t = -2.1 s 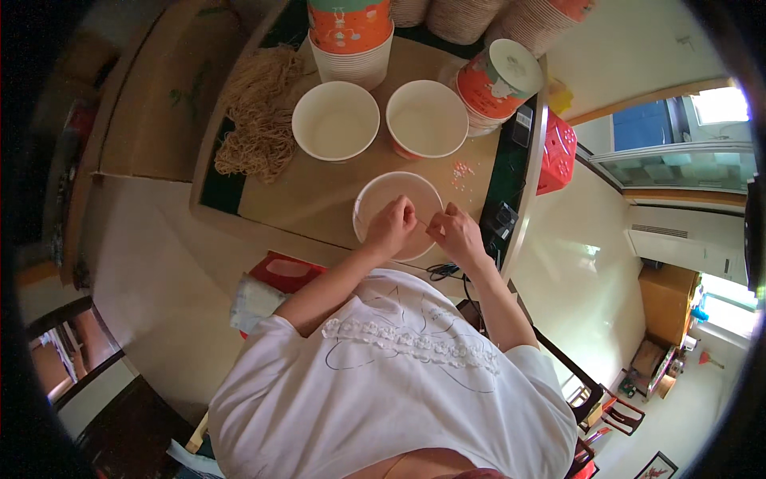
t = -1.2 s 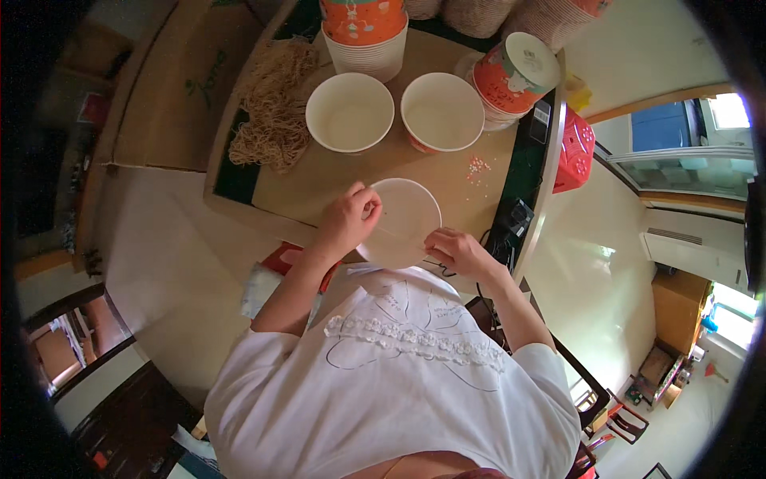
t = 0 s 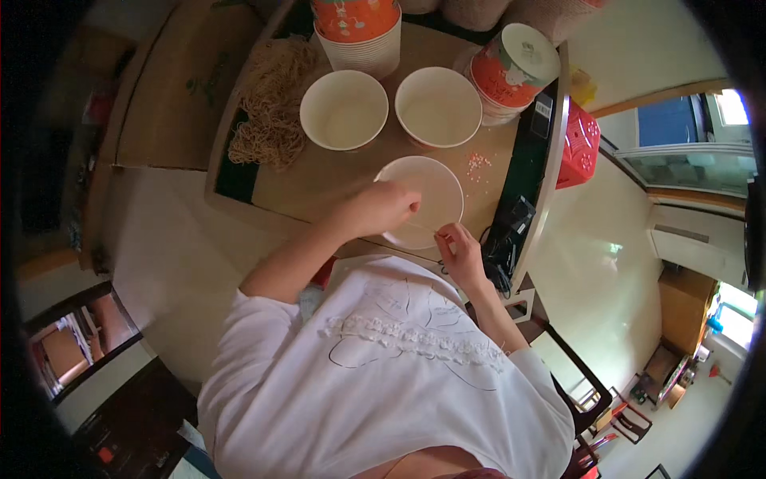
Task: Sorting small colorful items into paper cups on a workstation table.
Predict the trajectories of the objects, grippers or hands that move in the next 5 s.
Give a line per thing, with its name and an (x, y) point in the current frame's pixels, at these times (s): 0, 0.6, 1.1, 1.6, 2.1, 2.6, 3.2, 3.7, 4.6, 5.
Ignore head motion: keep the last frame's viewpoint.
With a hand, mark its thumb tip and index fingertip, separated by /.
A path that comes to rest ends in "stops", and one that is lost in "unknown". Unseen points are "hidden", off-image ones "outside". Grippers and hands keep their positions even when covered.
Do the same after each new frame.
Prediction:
orange and white paper bucket: (421, 204) (411, 209) (408, 206) (405, 208) (400, 204) (401, 209) stops
left hand: (407, 216)/(410, 210) (410, 218)/(409, 214) (406, 239)/(410, 226) (438, 241)/(433, 237) (413, 207)/(411, 213) (427, 246)/(424, 237) (425, 243)/(417, 242) (423, 231)/(423, 237) (418, 233)/(422, 233) (418, 230)/(418, 231)
right hand: (440, 238)/(443, 234) (431, 240)/(433, 236) (439, 214)/(439, 210) (437, 217)/(436, 210) (434, 224)/(435, 220) (435, 223)/(434, 219) (430, 229)/(431, 225) (432, 241)/(431, 233) stops

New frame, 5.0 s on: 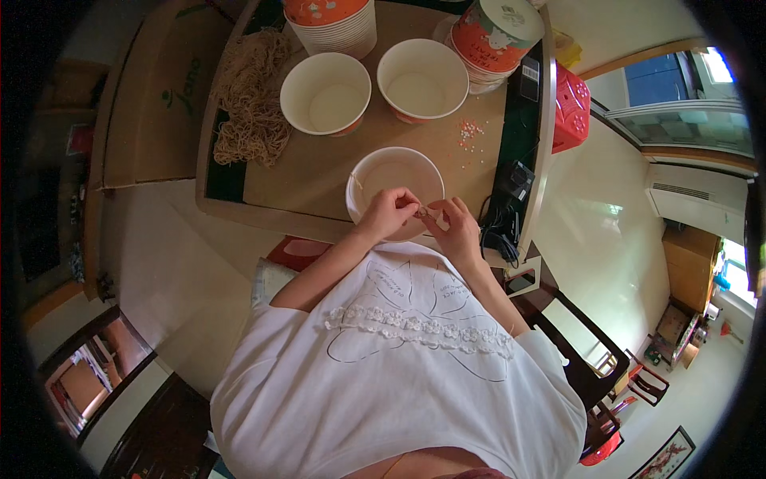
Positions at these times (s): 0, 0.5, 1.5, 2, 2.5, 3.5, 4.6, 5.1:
orange and white paper bucket: (395, 192) (397, 192) (400, 207) stops

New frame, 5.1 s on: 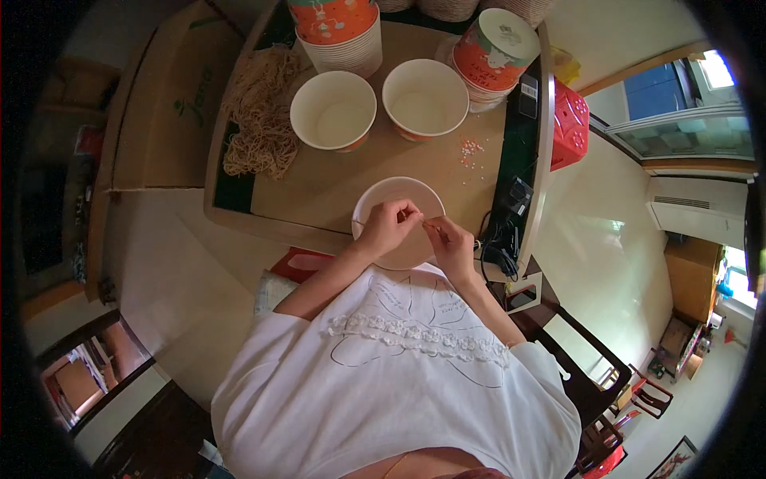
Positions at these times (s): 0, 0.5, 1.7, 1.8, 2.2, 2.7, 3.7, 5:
orange and white paper bucket: (400, 223) (403, 222) (412, 227) (411, 225) (391, 225) (389, 223) (379, 225) (397, 219)
piece of tan twine: (424, 220) (424, 220) (429, 235) (429, 242) (437, 215) (434, 225) (423, 232) (439, 234)
left hand: (421, 217)/(416, 218) (415, 220)/(413, 219) (403, 254)/(400, 252) (402, 264)/(401, 257) (431, 219)/(429, 213) (425, 226)/(420, 225) (411, 231)/(406, 231) (440, 234)/(435, 232)
right hand: (428, 229)/(429, 226) (430, 226)/(433, 220) (456, 224)/(460, 220) (456, 222)/(460, 219) (441, 221)/(442, 218) (445, 223)/(443, 225) (433, 238)/(434, 232) (424, 243)/(442, 203)

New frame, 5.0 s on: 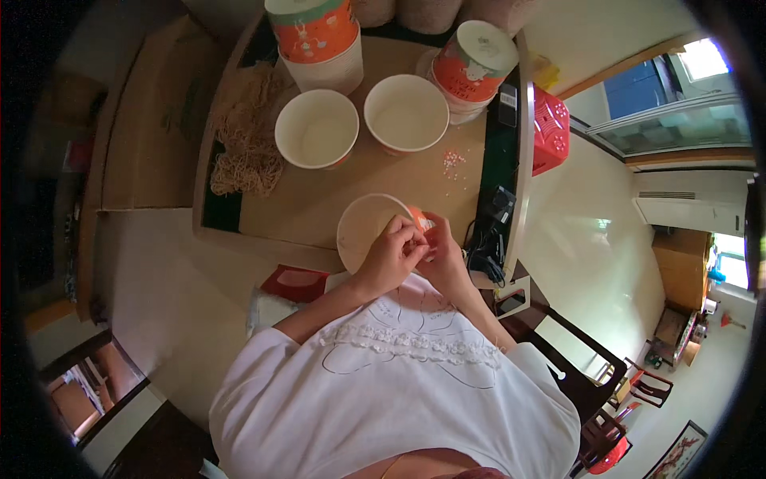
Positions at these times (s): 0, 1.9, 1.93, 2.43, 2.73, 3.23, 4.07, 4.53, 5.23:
orange and white paper bucket: (383, 234) (477, 58) stops
orange and white paper bucket: (406, 114) (406, 114) (406, 114) (409, 168) (411, 186) (402, 184) stops
piece of tan twine: hidden hidden hidden hidden hidden (235, 188) (365, 265) (416, 240) (410, 235)
left hand: (425, 245)/(420, 244) (482, 141)/(485, 128) (481, 145)/(485, 131) (414, 213)/(414, 204) (301, 196)/(299, 192) (229, 184)/(232, 184) (357, 277)/(353, 275) (415, 258)/(417, 242) (415, 248)/(415, 238)
right hand: (411, 255)/(426, 215) (500, 75)/(494, 63) (499, 78)/(492, 66) (457, 135)/(460, 111) (446, 178)/(448, 153) (449, 201)/(442, 189) (420, 211)/(419, 231) (433, 222)/(412, 203) (419, 220)/(420, 191)

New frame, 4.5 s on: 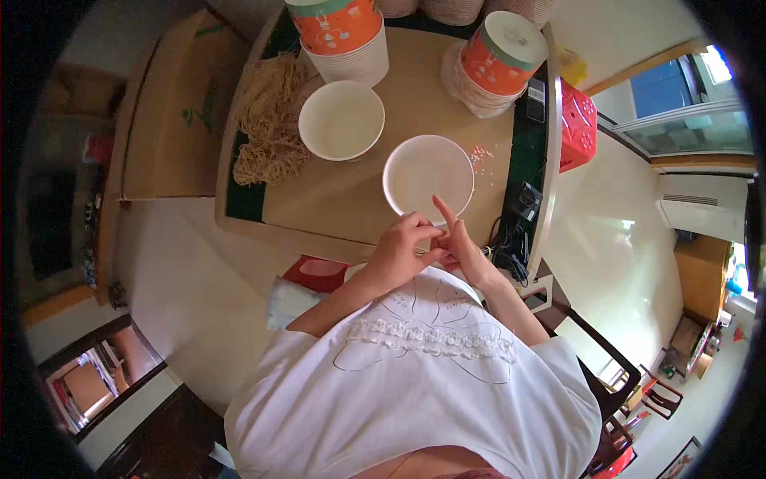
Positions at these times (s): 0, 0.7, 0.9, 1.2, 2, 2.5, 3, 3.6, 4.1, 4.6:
orange and white paper bucket: (429, 180) (429, 180) (429, 180) (429, 180) (429, 180) (421, 186) (387, 220) (367, 217) (372, 226) (372, 224)
piece of tan twine: (440, 237) (435, 232) (438, 233) (436, 233) (438, 222) (476, 215) (446, 216) (397, 212) stops
left hand: (439, 255)/(442, 238) (439, 245)/(440, 235) (433, 242)/(433, 233) (435, 234)/(434, 229) (430, 221)/(428, 223) (418, 238)/(424, 230) (441, 229)/(417, 197) (398, 238)/(388, 203) (399, 237)/(396, 223) (402, 243)/(396, 214)
right hand: (459, 220)/(438, 199) (444, 216)/(446, 186) (450, 213)/(448, 186) (456, 206)/(444, 186) (440, 226)/(440, 226) (473, 207)/(473, 208) (441, 188)/(440, 188) (407, 211)/(407, 204) (404, 224)/(404, 215) (408, 220)/(409, 214)

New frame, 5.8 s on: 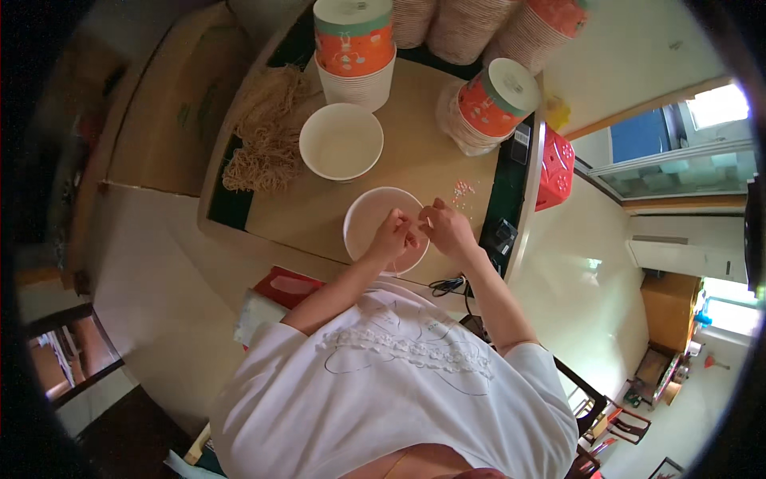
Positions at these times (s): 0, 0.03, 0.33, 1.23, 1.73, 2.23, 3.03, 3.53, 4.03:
orange and white paper bucket: (385, 230) (387, 230) (383, 230) (380, 216) (382, 210) stops
left hand: (410, 223)/(410, 221) (410, 223)/(410, 220) (418, 228)/(418, 224) (407, 229)/(397, 232) (403, 239)/(419, 227) (409, 232)/(408, 226) (412, 217)/(411, 219) (408, 211)/(411, 216) (407, 218)/(409, 217)
right hand: (426, 220)/(428, 220) (424, 222)/(427, 222) (418, 222)/(416, 217) (413, 215)/(413, 212) (413, 212)/(413, 213) (421, 207)/(419, 204) (416, 217)/(416, 212) stops

